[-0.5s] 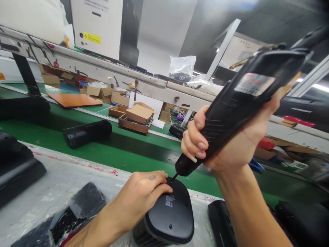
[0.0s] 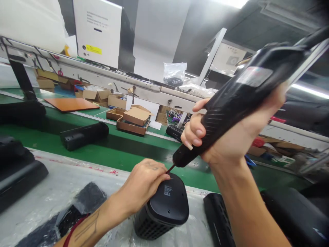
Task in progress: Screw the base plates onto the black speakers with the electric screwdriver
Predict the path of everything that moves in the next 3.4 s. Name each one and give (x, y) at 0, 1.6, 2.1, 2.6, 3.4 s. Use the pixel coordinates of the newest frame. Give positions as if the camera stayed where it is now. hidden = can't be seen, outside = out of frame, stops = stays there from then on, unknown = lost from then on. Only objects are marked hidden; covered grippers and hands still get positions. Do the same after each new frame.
black electric screwdriver: hidden (250, 125) (234, 121) (212, 115) (182, 107)

